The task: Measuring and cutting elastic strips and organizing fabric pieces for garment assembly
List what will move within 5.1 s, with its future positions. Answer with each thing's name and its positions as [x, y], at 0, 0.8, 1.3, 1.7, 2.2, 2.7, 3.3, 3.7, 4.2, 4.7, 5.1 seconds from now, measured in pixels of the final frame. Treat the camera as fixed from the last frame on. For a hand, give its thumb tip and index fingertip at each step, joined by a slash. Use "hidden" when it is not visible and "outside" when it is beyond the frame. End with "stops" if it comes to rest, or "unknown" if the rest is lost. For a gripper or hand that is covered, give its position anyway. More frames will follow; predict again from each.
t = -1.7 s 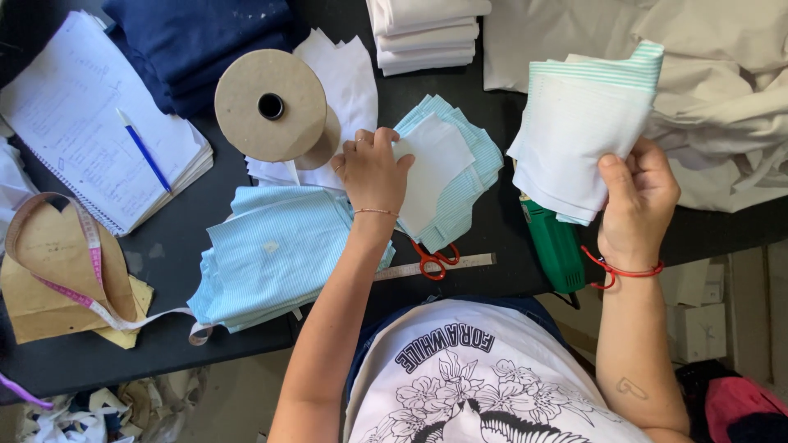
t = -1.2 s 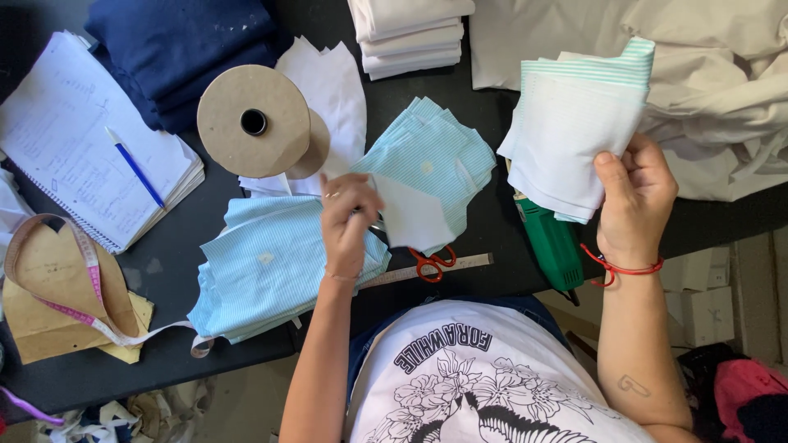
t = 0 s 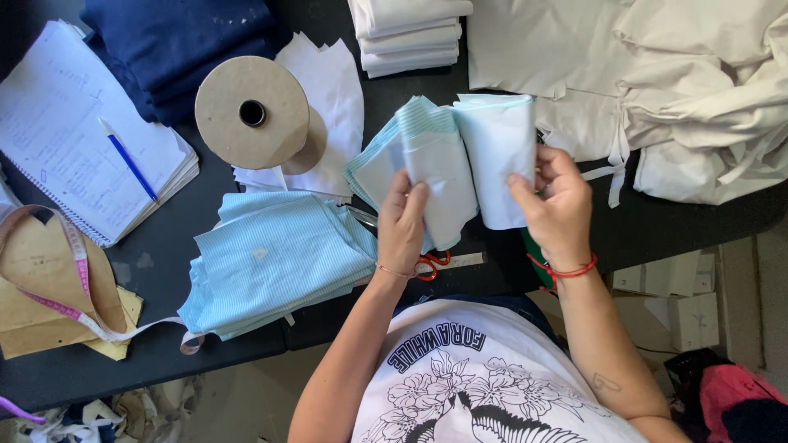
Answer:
bundle of white and mint-striped fabric pieces: [497, 158] [565, 147] [565, 136] [560, 139] [554, 144] [420, 179] [406, 150] stops
white cut fabric piece: [433, 185] [425, 173] [385, 213] [419, 177] [425, 177] hidden hidden hidden hidden hidden hidden
thick bundle of folded white fabric: [409, 16] [409, 16] [409, 16] [409, 16] [409, 16] [409, 16] [409, 16] outside outside outside outside
left hand: [419, 185]/[425, 168] [439, 204]/[432, 204] [370, 263]/[364, 239] [446, 221]/[433, 200] [448, 219]/[436, 218] [397, 189]/[382, 167] [349, 218]/[331, 191] [376, 205]/[360, 177] [429, 181]/[429, 164] stops
right hand: [515, 176]/[527, 150] [592, 165]/[616, 139] [588, 157]/[608, 129] [584, 160]/[605, 132] [581, 162]/[598, 135] [499, 154]/[492, 153] [389, 65]/outside outside [391, 45]/outside outside [400, 56]/outside

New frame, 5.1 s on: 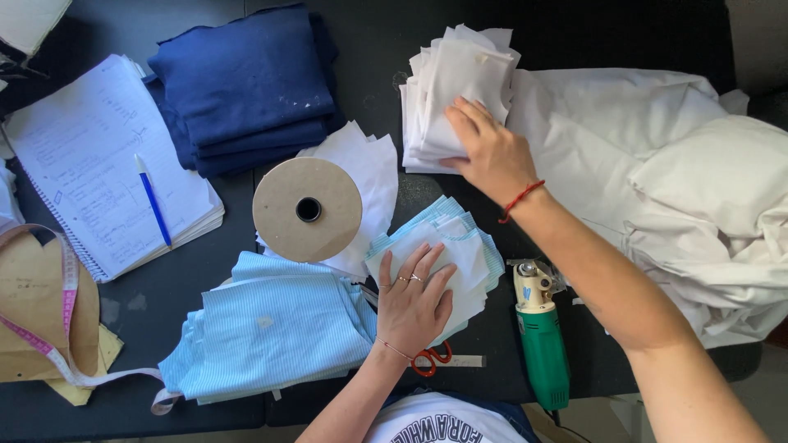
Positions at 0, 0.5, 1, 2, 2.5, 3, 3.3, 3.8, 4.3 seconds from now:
thick bundle of folded white fabric: [465, 89] [505, 42] [466, 89] [496, 47] [538, 22] [462, 87] [483, 57] [467, 86] [623, 53]
right hand: [442, 164]/[449, 114] [496, 85]/[533, 34] [446, 173]/[455, 107] [497, 95]/[519, 58] [573, 14]/[580, 14] [473, 122]/[484, 91] [477, 118]/[480, 77] [456, 155]/[465, 101] [623, 97]/[667, 49]

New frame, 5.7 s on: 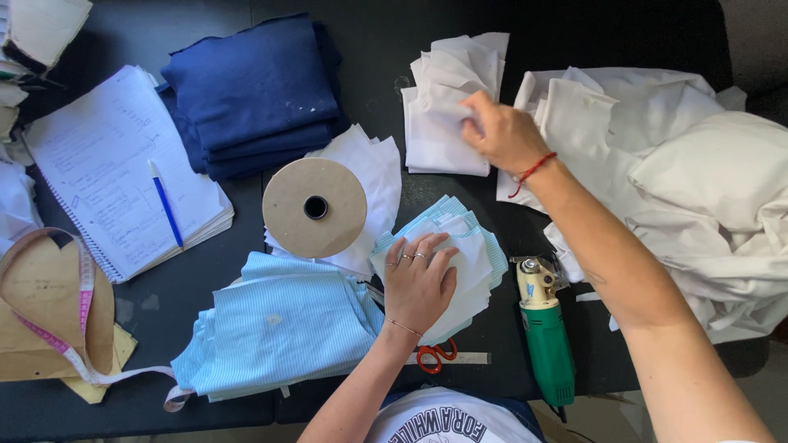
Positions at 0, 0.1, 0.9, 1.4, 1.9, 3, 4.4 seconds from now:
thin bundle of folded white fabric: [449, 105] [470, 71] [414, 305] [412, 296] [390, 316] [418, 301] [464, 94]
left hand: [452, 264]/[454, 252] [453, 268]/[461, 255] [373, 315]/[347, 282] [416, 320]/[408, 324] [447, 336]/[412, 297] [376, 359]/[327, 321] [409, 354]/[400, 321]
right hand: [463, 127]/[466, 111] [491, 103]/[490, 84] [459, 309]/[462, 281] [467, 286]/[475, 277] [416, 308]/[416, 310] [479, 309]/[479, 311] [486, 119]/[451, 105]

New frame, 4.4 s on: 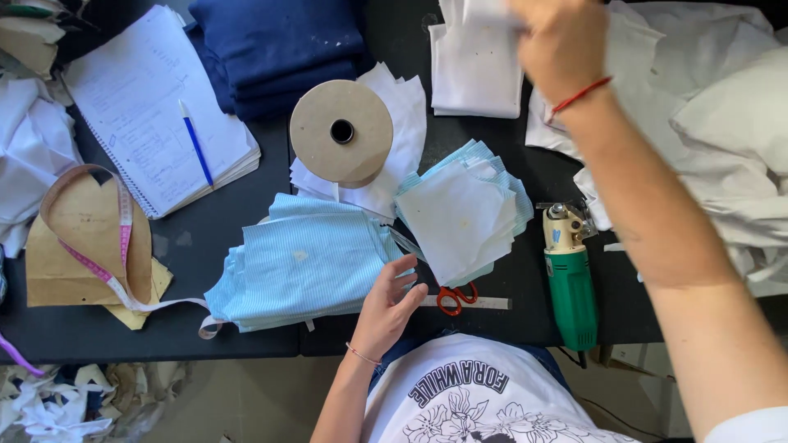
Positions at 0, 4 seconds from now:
left hand: [425, 286]/[417, 260] outside
right hand: [513, 47]/[476, 31] outside

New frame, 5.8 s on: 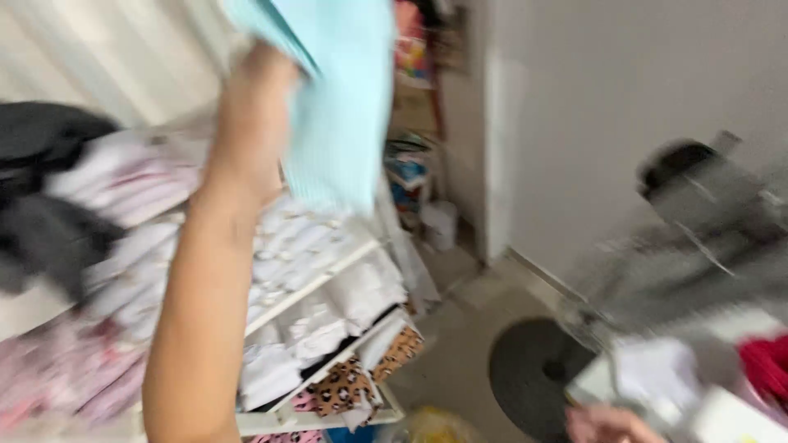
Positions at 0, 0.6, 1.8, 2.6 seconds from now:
left hand: [288, 42]/[319, 43] outside unknown

